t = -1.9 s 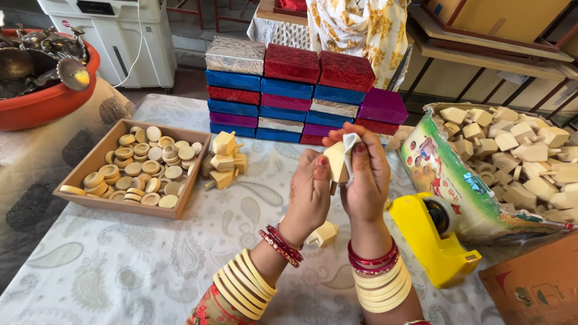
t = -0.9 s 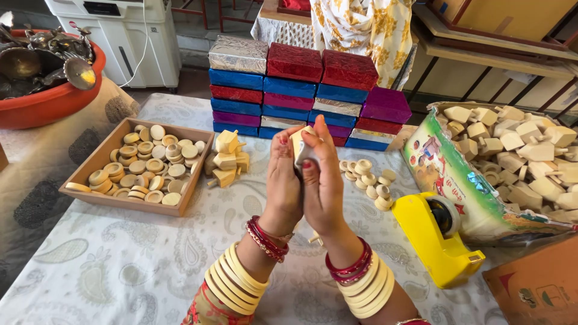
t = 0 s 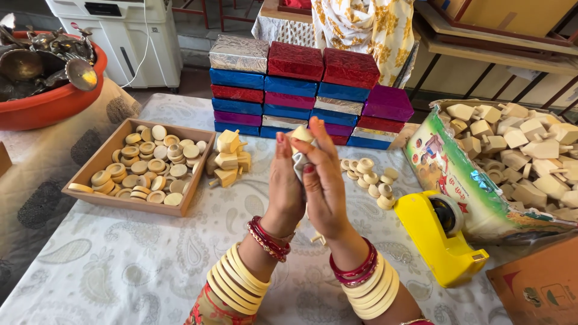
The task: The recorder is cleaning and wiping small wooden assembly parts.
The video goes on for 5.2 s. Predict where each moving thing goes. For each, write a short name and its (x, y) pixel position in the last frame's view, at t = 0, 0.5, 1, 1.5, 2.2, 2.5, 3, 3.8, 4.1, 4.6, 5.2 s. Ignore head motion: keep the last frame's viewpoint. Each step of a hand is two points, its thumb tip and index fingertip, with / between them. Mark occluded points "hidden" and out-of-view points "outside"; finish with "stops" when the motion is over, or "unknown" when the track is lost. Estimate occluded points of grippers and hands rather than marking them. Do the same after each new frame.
small white cloth: (300, 164) (343, 151) (358, 158) (322, 163) (328, 166) (339, 156) (353, 166) (367, 163) (362, 168) (375, 170) (368, 179)
wooden spinning top: (302, 137) (329, 144) (341, 172) (321, 140) (315, 160) (326, 167) (342, 186) (344, 164) (337, 166) (349, 171) (342, 180)
left hand: (276, 140)/(312, 136) (332, 155)/(334, 128) (327, 161)/(342, 137) (312, 142)/(320, 124) (294, 153)/(324, 131) (310, 148)/(335, 141) (336, 175)/(320, 121) (350, 179)/(345, 142) (337, 165)/(339, 149) (350, 172)/(345, 145) (328, 163)/(335, 166)
right hand: (306, 167)/(298, 140) (344, 154)/(340, 133) (366, 147)/(359, 136) (328, 165)/(327, 144) (346, 161)/(330, 142) (333, 163)/(327, 148) (350, 155)/(341, 143) (380, 146)/(362, 133) (365, 163)/(360, 143) (385, 165)/(376, 138) (371, 181)/(368, 146)

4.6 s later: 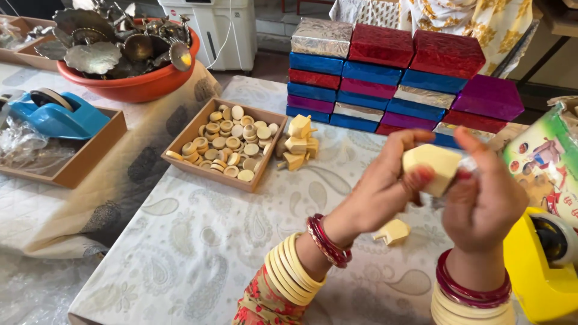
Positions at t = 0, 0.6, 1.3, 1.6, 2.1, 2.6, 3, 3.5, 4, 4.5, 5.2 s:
small white cloth: (462, 172) (452, 180) (454, 165) (443, 169) (471, 173) (489, 162) (490, 158) (496, 157) (474, 170) (438, 156) (463, 152)
wooden spinning top: (432, 168) (420, 177) (420, 170) (408, 159) (284, 126) (305, 111) (346, 125) (333, 130) (319, 136) stops
wooden spinning top: (377, 204) (377, 204) (377, 204) (377, 204) (377, 204) (377, 204) (377, 204) (377, 204) (377, 204) (419, 168) (449, 176)
left hand: (430, 170)/(428, 140) (404, 158)/(411, 162) (418, 186)/(422, 148) (395, 184)/(409, 155) (288, 133)/(275, 119) (309, 119)/(297, 99) (339, 132)/(344, 116) (335, 120)/(347, 105) (373, 209)/(379, 200) (421, 153)/(416, 143) (457, 208)/(447, 173)
right hand: (477, 167)/(469, 136) (456, 183)/(457, 144) (450, 172)/(452, 137) (442, 160)/(423, 140) (466, 154)/(461, 132) (480, 148)/(477, 128) (469, 145)/(475, 123) (472, 149)/(479, 126) (460, 162)/(460, 146) (437, 150)/(433, 129) (466, 145)/(451, 121)

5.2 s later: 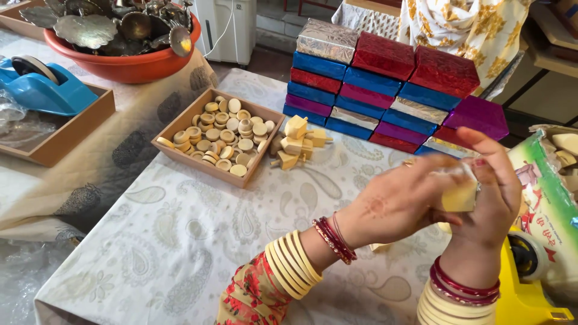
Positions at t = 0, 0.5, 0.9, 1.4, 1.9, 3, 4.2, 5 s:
small white cloth: (470, 170) (466, 172) (479, 180) (478, 186) (482, 181) (412, 170) (425, 178) hidden
wooden spinning top: (458, 192) (458, 196) (456, 196) (444, 178) (389, 145) (405, 157) (430, 158) (441, 188)
left hand: (465, 226)/(459, 190) (446, 212)/(469, 185) (454, 210)/(451, 172) (446, 195)/(435, 161) (392, 146)/(387, 127) (380, 141)/(390, 151) (397, 147)/(417, 159) (447, 191)/(445, 166)
right hand: (474, 163)/(460, 138) (491, 167)/(473, 156) (520, 199)/(512, 173) (494, 209)/(496, 192) (497, 168)/(487, 154) (416, 166)/(411, 132) (451, 163)/(435, 138) (473, 163)/(438, 165)

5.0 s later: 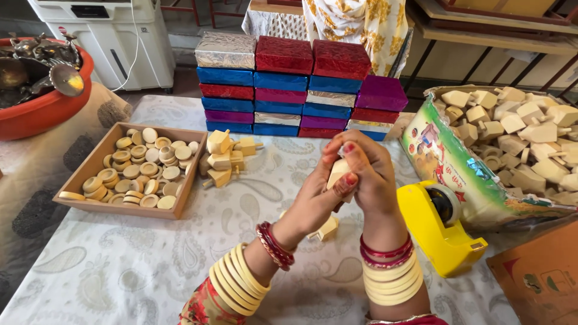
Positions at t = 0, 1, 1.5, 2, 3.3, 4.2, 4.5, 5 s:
small white cloth: hidden (357, 165) (386, 168) (375, 162) (291, 161) (335, 149) (361, 146) (321, 158)
wooden spinning top: (341, 175) (337, 183) (207, 144) (222, 130) (214, 131) stops
wooden spinning top: (326, 228) (326, 228) (326, 228) (326, 228) (295, 140) (328, 159) (353, 177) (316, 151)
left hand: (350, 175)/(349, 150) (351, 186)/(342, 166) (212, 152)/(200, 132) (218, 138)/(214, 114) (268, 148)/(295, 129) (334, 172)/(326, 139) (350, 205)/(341, 151) (307, 157)/(317, 142)
right hand: (361, 145)/(338, 153) (356, 136)/(345, 136) (395, 133)/(385, 139) (374, 138)/(367, 139) (290, 173)/(291, 133) (334, 160)/(339, 129) (358, 149)/(364, 127) (317, 160)/(311, 139)

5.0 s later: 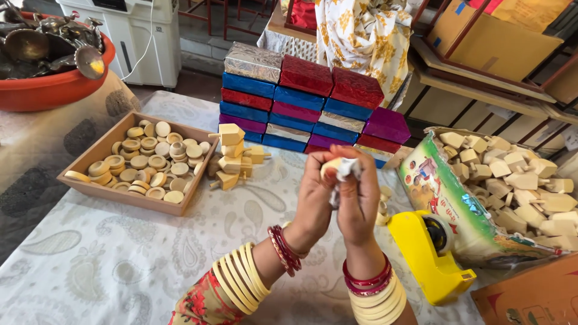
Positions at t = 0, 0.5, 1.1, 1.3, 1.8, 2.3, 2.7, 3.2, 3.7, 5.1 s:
small white cloth: (347, 173) (397, 179) (356, 162) (380, 165) (350, 181) (374, 165) (353, 181) (386, 190) stops
wooden spinning top: (331, 169) (362, 189) (340, 187) (355, 190) (352, 195) (349, 201) (338, 169) (369, 199) (357, 188) (362, 195)
left hand: (329, 171)/(336, 160) (357, 180)/(369, 174) (356, 182)/(346, 177) (364, 189)/(361, 175) (333, 163)/(348, 163) (366, 198)/(359, 188) (326, 169)/(332, 162) (369, 204)/(369, 186) (371, 197)/(361, 166) (359, 217)/(364, 181)
right hand: (344, 174)/(339, 155) (415, 155)/(407, 143) (361, 159)/(352, 146) (388, 148)/(379, 136) (354, 174)/(342, 153) (373, 159)/(375, 138) (363, 182)/(372, 157) (396, 164)/(377, 144) (404, 184)/(396, 168) (405, 178)/(394, 159)

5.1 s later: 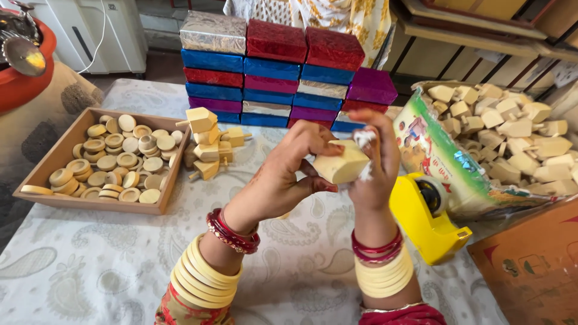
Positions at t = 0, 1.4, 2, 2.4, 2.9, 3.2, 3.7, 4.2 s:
small white cloth: (365, 152) (415, 143) (416, 138) (419, 141) (409, 144) (323, 154) (322, 152) (335, 142)
wooden spinning top: (341, 162) (223, 124) (249, 147) (242, 144) stops
small round wooden disc: (278, 206) (278, 206) (278, 206) (278, 206) (319, 156) (315, 147) (323, 150) (328, 152)
left hand: (335, 189)/(334, 148) (250, 127)/(236, 103) (261, 143)/(268, 137) (291, 192)/(287, 168) (326, 163)/(328, 138) (308, 132)/(318, 124) (313, 149)/(320, 148) (310, 166)/(322, 140)
right hand: (381, 137)/(368, 117) (445, 131)/(425, 121) (448, 130)/(425, 118) (454, 129)/(432, 115) (444, 130)/(421, 118) (334, 132)/(321, 108) (328, 141)/(320, 131) (355, 119)/(341, 112)

